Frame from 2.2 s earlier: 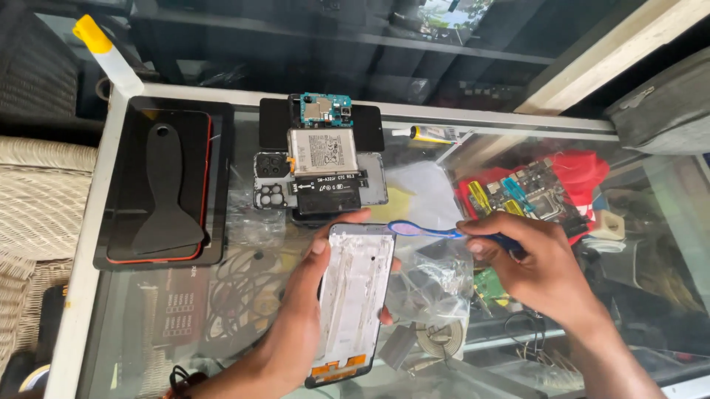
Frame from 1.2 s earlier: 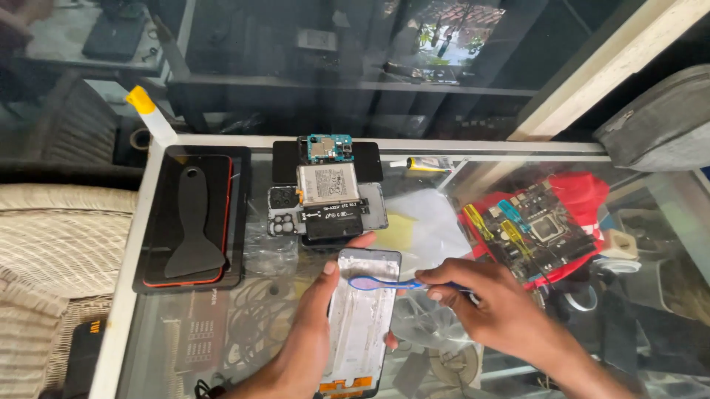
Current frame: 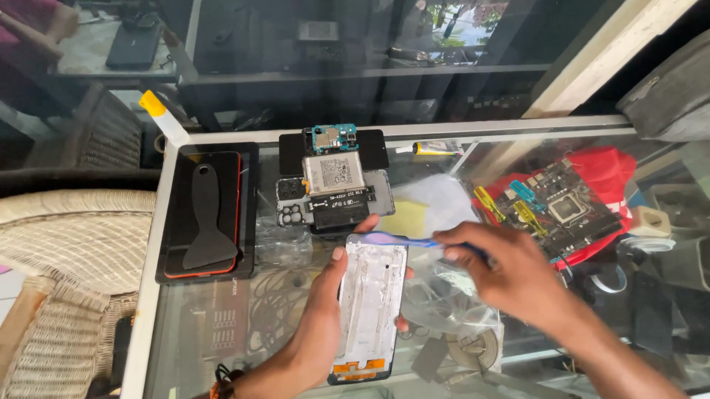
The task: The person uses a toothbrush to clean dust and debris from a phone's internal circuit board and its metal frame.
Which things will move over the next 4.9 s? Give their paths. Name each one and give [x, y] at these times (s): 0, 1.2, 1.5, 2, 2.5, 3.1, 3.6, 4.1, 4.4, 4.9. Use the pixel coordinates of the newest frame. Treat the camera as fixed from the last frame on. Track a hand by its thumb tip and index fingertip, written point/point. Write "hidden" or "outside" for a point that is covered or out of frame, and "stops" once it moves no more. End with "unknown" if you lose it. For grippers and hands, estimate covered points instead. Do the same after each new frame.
blue toothbrush: [428, 243] [444, 245] [467, 246] [439, 298] [433, 320] [415, 326] [396, 340] [410, 256] [424, 247] [436, 241]
phone metal frame: [369, 308] [366, 306] [364, 307] [361, 298] [358, 295] [351, 291] [350, 290] [363, 300] stops
left hand: [339, 250]/[377, 220] [332, 248]/[367, 213] [328, 251]/[365, 216] [321, 245]/[358, 214] [318, 244]/[358, 219] [309, 242]/[348, 217] [306, 243]/[346, 219] [328, 249]/[373, 221] [332, 248]/[373, 214] [330, 252]/[372, 214]
right hand: [445, 260]/[433, 251] [470, 254]/[455, 249] [482, 254]/[471, 253] [457, 296]/[450, 298] [444, 316]/[438, 318] [430, 323]/[420, 327] [423, 326]/[412, 332] [431, 275]/[423, 252] [443, 256]/[435, 242] [455, 251]/[440, 243]

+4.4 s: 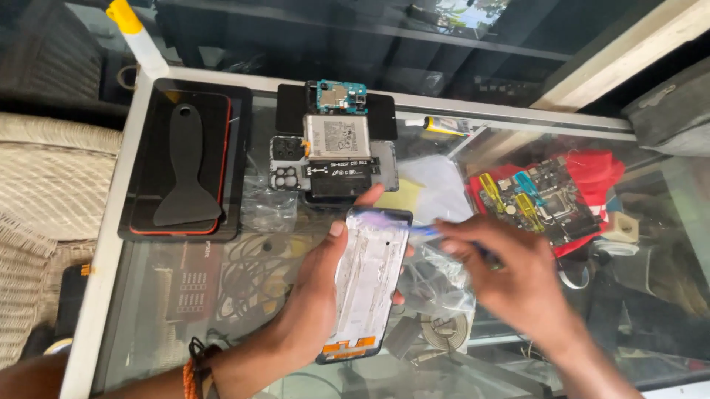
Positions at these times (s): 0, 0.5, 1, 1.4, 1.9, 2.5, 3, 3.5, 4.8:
blue toothbrush: [429, 232] [442, 227] [435, 230] [428, 231] [459, 225] [459, 232] [443, 235] [468, 235] [457, 277]
right hand: [449, 244]/[443, 228] [461, 239]/[447, 230] [462, 242]/[445, 231] [452, 242]/[436, 230] [472, 243]/[460, 227] [475, 241]/[464, 232] [464, 246]/[451, 235] [482, 244]/[472, 233] [474, 273]/[464, 270]

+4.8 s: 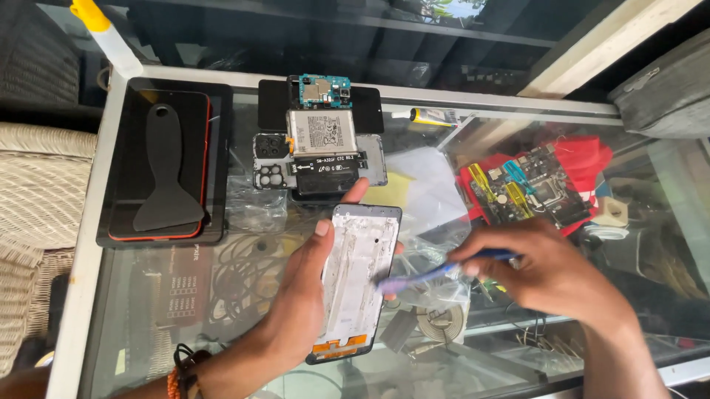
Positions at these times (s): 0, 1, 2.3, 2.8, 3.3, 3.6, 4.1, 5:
blue toothbrush: [447, 268] [422, 295] [402, 311] [401, 314] [414, 293] [407, 301] [413, 299] [469, 195]
phone metal frame: [355, 283] [350, 277] [340, 269] [341, 267] [334, 263] [338, 264] [342, 267] [354, 285]
left hand: [324, 222]/[363, 182] [316, 219]/[365, 186] [301, 221]/[356, 188] [301, 218]/[353, 188] [298, 210]/[349, 180] [302, 214]/[349, 185] [305, 218]/[354, 190] [337, 238]/[384, 192]
right hand: [464, 263]/[454, 261] [429, 294]/[420, 294] [424, 301]/[410, 304] [420, 308]/[412, 305] [440, 289]/[426, 290] [427, 297]/[417, 294] [426, 292]/[418, 294] [475, 218]/[477, 203]

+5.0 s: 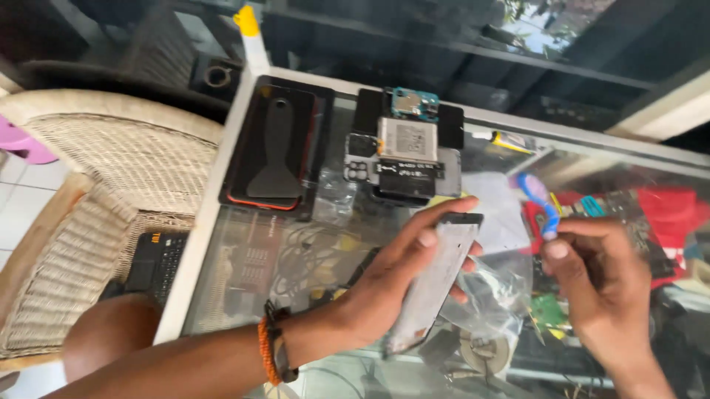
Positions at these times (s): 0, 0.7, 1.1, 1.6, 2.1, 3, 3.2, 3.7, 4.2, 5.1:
blue toothbrush: [551, 225] [539, 236] [528, 232] [515, 252] [699, 173] [653, 189] [681, 175] [563, 221] [490, 249] [487, 259]
phone metal frame: [434, 283] [458, 291] [442, 291] [431, 284] [426, 298] [400, 307] [404, 307] [407, 286] [409, 298] [410, 311]
left hand: [431, 236]/[471, 205] [469, 270]/[471, 199] [432, 225]/[469, 197] [417, 215]/[456, 186] [440, 244]/[448, 220] [418, 261]/[428, 235] [425, 260]/[435, 231] [415, 199]/[461, 208] [399, 194]/[467, 211] [413, 210]/[483, 236]
right hand: [555, 248]/[559, 235] [504, 262]/[525, 281] [521, 257]/[512, 242] [534, 253]/[529, 244] [702, 198]/[698, 195] [662, 208]/[652, 207] [675, 198]/[668, 197] [562, 242]/[563, 233] [503, 267]/[491, 255] [507, 272]/[497, 261]

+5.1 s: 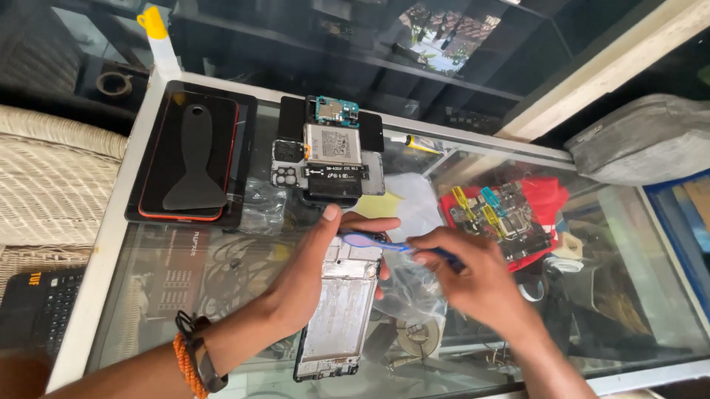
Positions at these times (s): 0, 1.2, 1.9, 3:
blue toothbrush: [405, 248] [406, 278] [411, 273] [390, 323]
phone metal frame: [339, 304] [340, 299] [341, 300] [340, 288]
left hand: [334, 207]/[399, 226] [337, 212]/[387, 233] [336, 211]/[386, 229] [330, 213]/[372, 219]
right hand: [422, 257]/[413, 248] [430, 278]/[416, 271] [427, 274]/[417, 270] [406, 322]/[409, 325]

